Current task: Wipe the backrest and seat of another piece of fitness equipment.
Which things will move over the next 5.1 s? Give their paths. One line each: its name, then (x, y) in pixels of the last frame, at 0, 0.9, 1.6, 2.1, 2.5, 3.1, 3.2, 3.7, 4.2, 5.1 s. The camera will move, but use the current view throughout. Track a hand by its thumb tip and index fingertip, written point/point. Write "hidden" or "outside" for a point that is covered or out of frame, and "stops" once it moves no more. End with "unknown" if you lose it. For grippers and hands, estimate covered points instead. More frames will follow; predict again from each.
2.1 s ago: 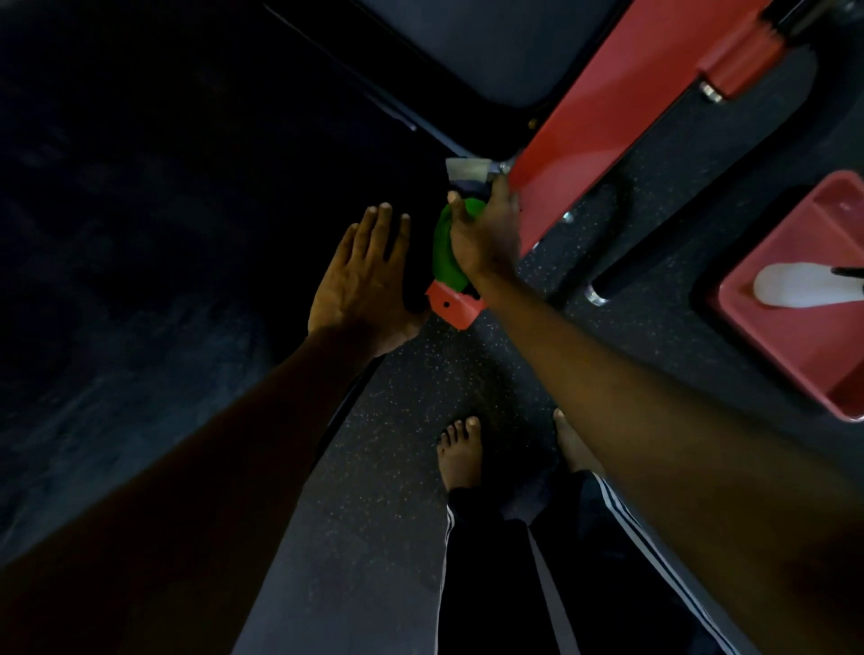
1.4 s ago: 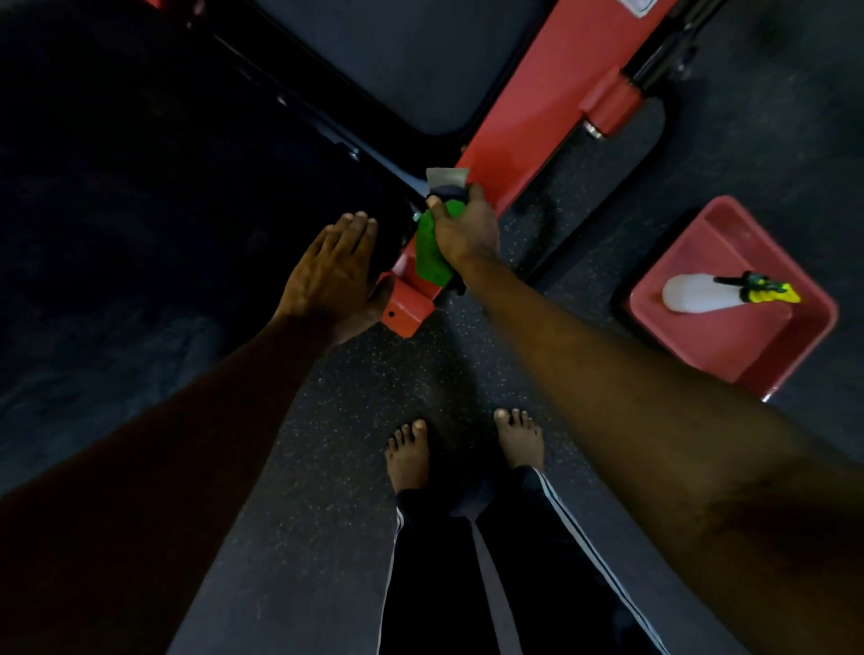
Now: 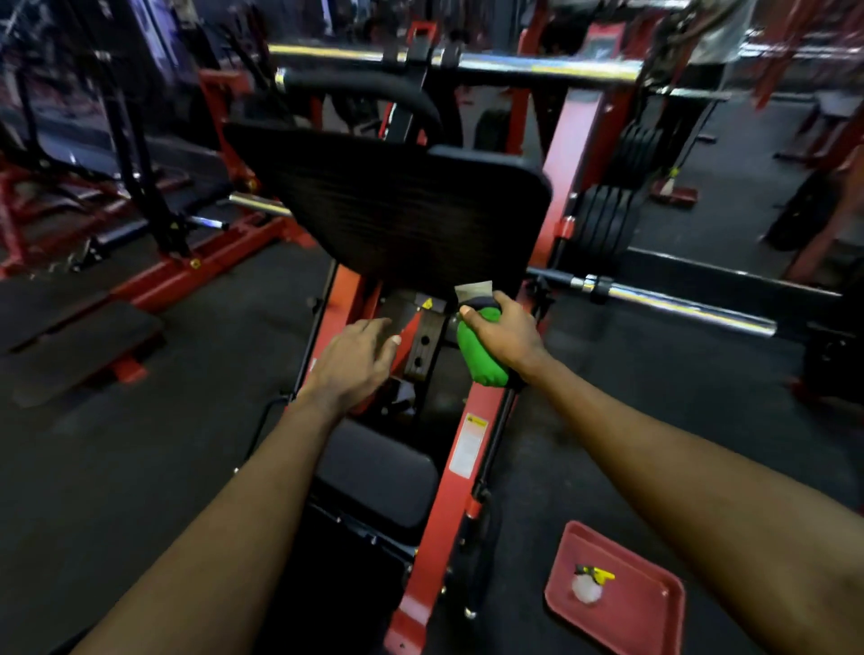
green cloth bunched with a small brush: (479, 338) (753, 223) outside hidden hidden hidden hidden hidden hidden hidden
left hand: (394, 339)/(384, 323) (608, 198)/(579, 228) outside outside unknown
right hand: (464, 308)/(475, 307) (758, 167)/(760, 172) outside unknown

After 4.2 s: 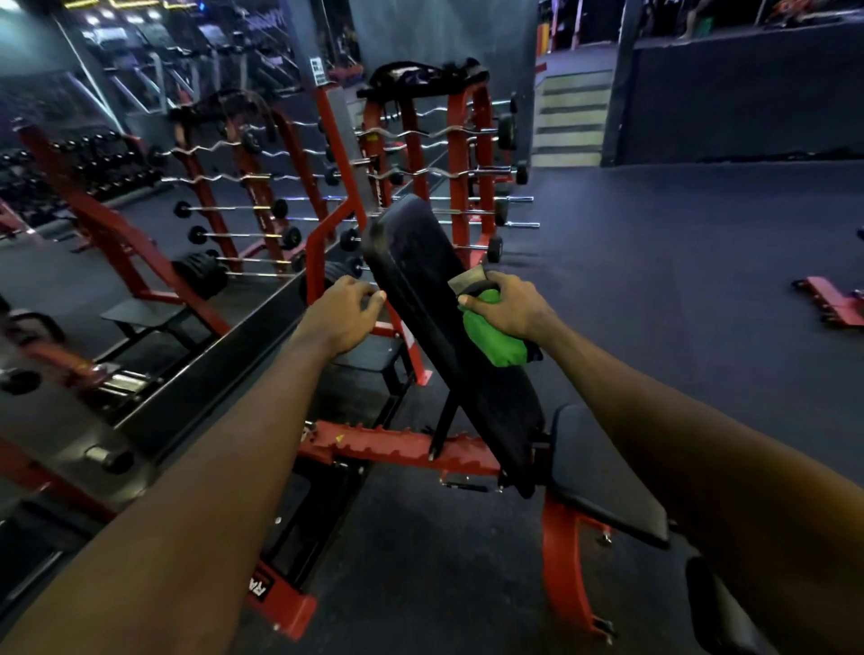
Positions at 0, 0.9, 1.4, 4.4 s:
green cloth bunched with a small brush: (490, 324) (401, 287) (405, 278) (398, 283)
left hand: (381, 295)/(377, 300) (380, 235)/(393, 219) (382, 229)/(392, 213) (381, 212)/(395, 199)
right hand: (461, 300)/(467, 293) (388, 269)/(404, 251) (391, 296)/(389, 256) (382, 297)/(391, 265)

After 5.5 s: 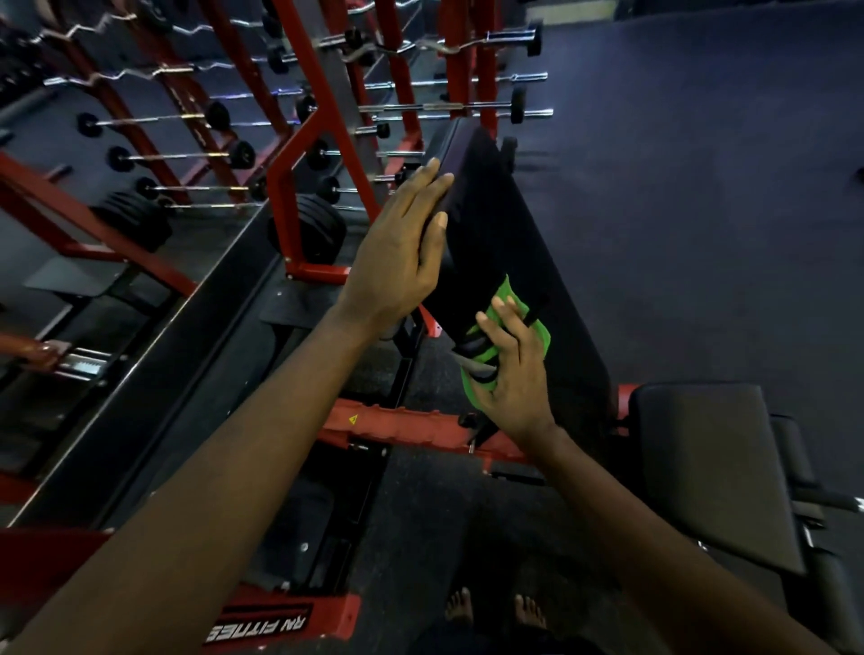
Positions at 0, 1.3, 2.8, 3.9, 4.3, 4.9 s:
green cloth bunched with a small brush: (497, 346) (504, 374) (539, 416) (561, 434) (572, 442) (566, 453)
left hand: (439, 216)/(442, 180) (491, 284)/(479, 269) (519, 389)/(555, 344) (525, 414)/(573, 362) (531, 421)/(579, 375) (551, 441)/(600, 409)
right hand: (466, 365)/(489, 312) (501, 348)/(528, 333) (555, 394)/(565, 391) (577, 412)/(587, 416) (591, 422)/(601, 429) (581, 445)/(598, 447)

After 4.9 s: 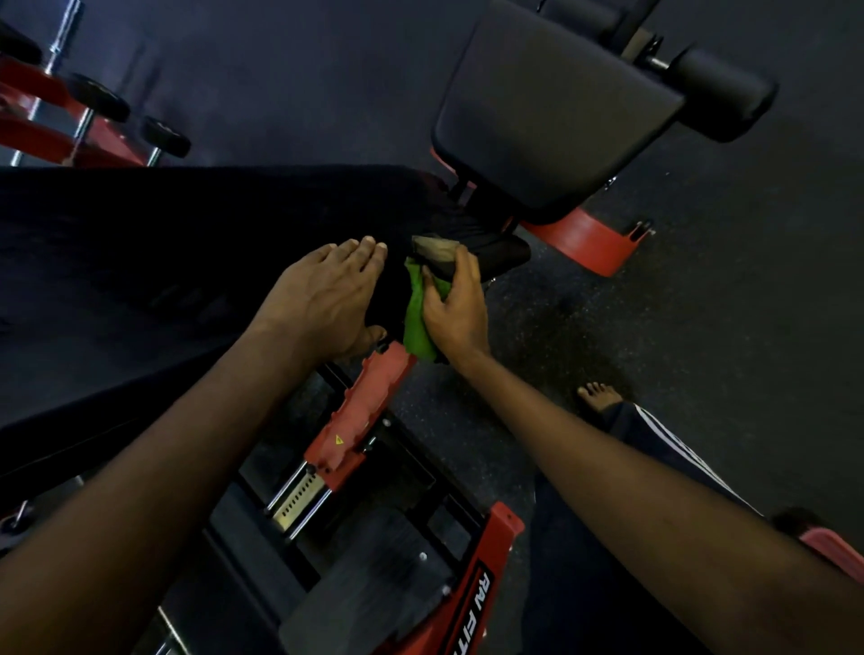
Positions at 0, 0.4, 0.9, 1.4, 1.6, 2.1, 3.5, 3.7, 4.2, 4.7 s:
green cloth bunched with a small brush: (428, 297) (428, 313) (442, 306) (446, 288) (449, 282) (459, 276) (495, 277) (500, 268) (515, 267) (518, 264)
left hand: (392, 322)/(385, 231) (402, 321)/(401, 239) (400, 330)/(402, 240) (404, 328)/(405, 239) (412, 324)/(408, 235) (434, 306)/(427, 228) (472, 296)/(453, 219) (475, 294)/(456, 217) (476, 289)/(459, 217) (481, 289)/(461, 215)
right hand: (427, 274)/(442, 253) (426, 302)/(440, 267) (440, 288)/(456, 265) (429, 269)/(442, 234) (438, 259)/(437, 234) (451, 245)/(451, 225) (493, 250)/(499, 233) (508, 237)/(512, 225) (522, 233)/(524, 228) (523, 233)/(525, 228)

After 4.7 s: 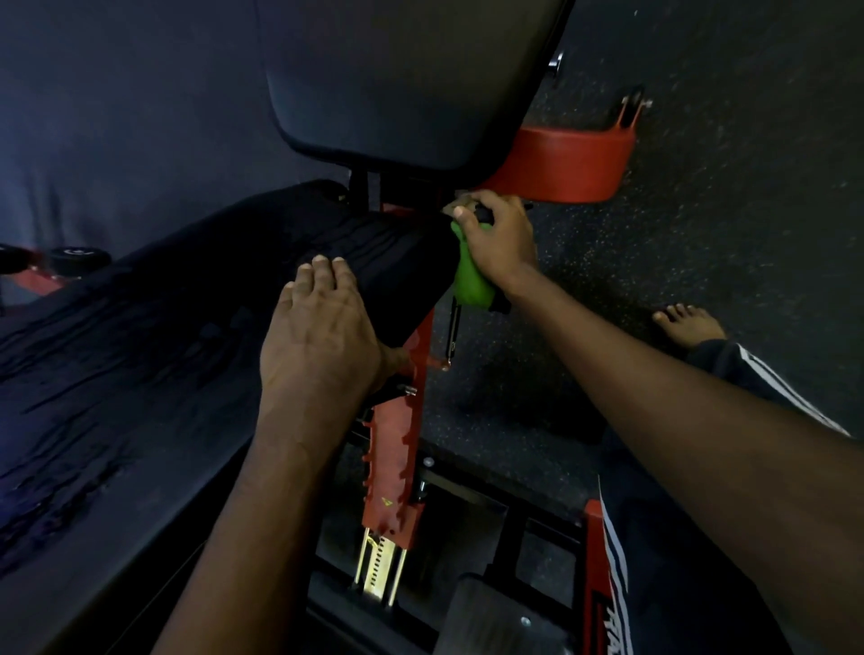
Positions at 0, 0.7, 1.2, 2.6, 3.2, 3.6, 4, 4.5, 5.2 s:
green cloth bunched with a small brush: (471, 257) (441, 286) (387, 249) (317, 219) (298, 234) (295, 225) (307, 225) (291, 207) (300, 209)
left hand: (415, 344)/(334, 244) (388, 320)/(314, 245) (396, 306)/(290, 240) (264, 253)/(168, 245) (233, 251)/(165, 244) (250, 256)/(197, 255) (237, 237)/(187, 235) (250, 241)/(194, 234) (248, 236)/(189, 227)
right hand: (456, 212)/(458, 202) (389, 252)/(379, 231) (320, 219)/(318, 212) (290, 210)/(291, 191) (260, 237)/(240, 206) (253, 219)/(238, 202) (273, 232)/(254, 208) (259, 223)/(242, 202) (265, 210)/(255, 191)

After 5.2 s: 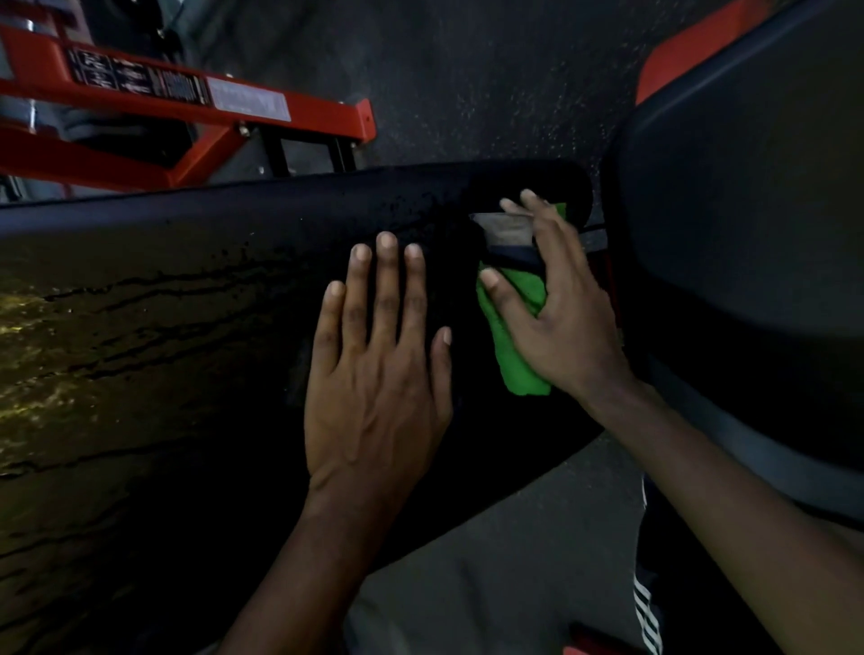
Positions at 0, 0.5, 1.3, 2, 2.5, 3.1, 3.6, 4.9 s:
green cloth bunched with a small brush: (517, 300) (500, 303) (504, 227) (488, 195) (444, 289) (437, 367) (444, 200) (443, 261)
left hand: (439, 326)/(401, 244) (385, 236)/(335, 144) (406, 236)/(351, 144) (406, 230)/(349, 142) (285, 238)/(242, 137) (294, 233)/(248, 146) (290, 235)/(248, 145) (239, 258)/(198, 151)
right hand: (489, 260)/(510, 198) (468, 269)/(487, 207) (490, 167)/(519, 147) (462, 139)/(479, 129) (396, 233)/(422, 184) (392, 329)/(406, 277) (413, 133)/(442, 134) (423, 197)/(455, 189)

